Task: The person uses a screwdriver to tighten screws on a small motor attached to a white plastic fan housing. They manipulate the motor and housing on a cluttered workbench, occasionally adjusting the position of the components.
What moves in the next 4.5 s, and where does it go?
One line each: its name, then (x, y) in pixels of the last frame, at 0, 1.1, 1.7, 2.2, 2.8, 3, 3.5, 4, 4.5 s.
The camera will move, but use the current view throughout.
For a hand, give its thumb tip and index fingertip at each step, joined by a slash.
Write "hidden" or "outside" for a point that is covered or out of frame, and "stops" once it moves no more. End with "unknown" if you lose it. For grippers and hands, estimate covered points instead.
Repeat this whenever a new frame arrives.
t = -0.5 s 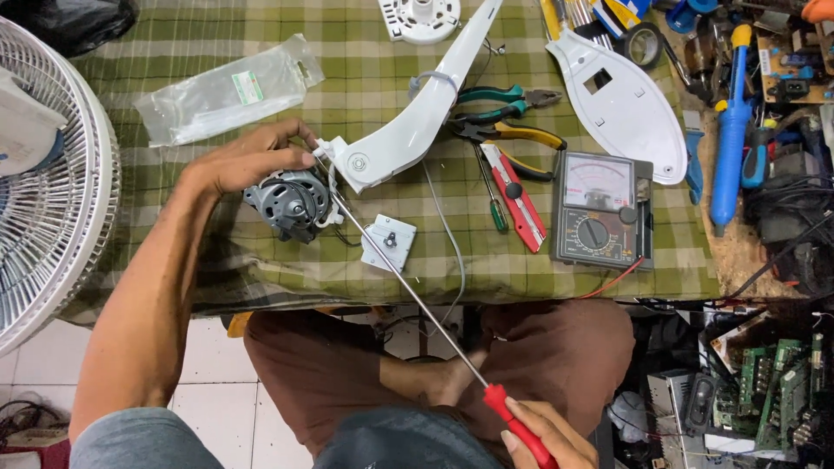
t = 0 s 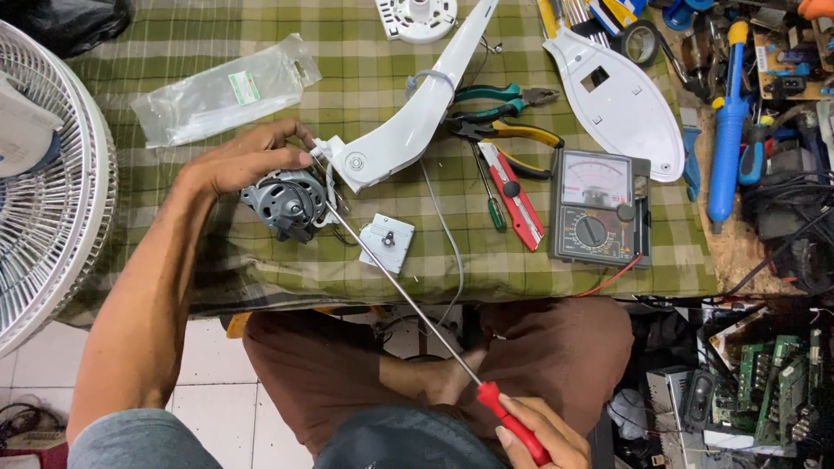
long red-handled screwdriver: (464, 365) (469, 356) (467, 344) (543, 323) (708, 182) (698, 165) (693, 172) stops
small grey fan motor: (289, 203) (295, 208) (302, 206) (301, 210) (295, 205) (298, 201) (310, 187) (316, 185) (304, 191)
left hand: (307, 161)/(315, 149) (321, 169)/(317, 150) (325, 176)/(318, 150) (326, 162)/(319, 155) (305, 245)/(245, 177) (304, 231)/(249, 178) (318, 218)/(260, 166) (326, 215)/(267, 165) (312, 222)/(272, 184)
right hand: (501, 424)/(500, 396) (523, 423)/(505, 390) (520, 391)/(531, 395) (600, 394)/(607, 360) (718, 256)/(741, 230) (701, 235)/(718, 214) (497, 58)/(499, 50) (517, 26)/(521, 21) (313, 204)/(306, 204)

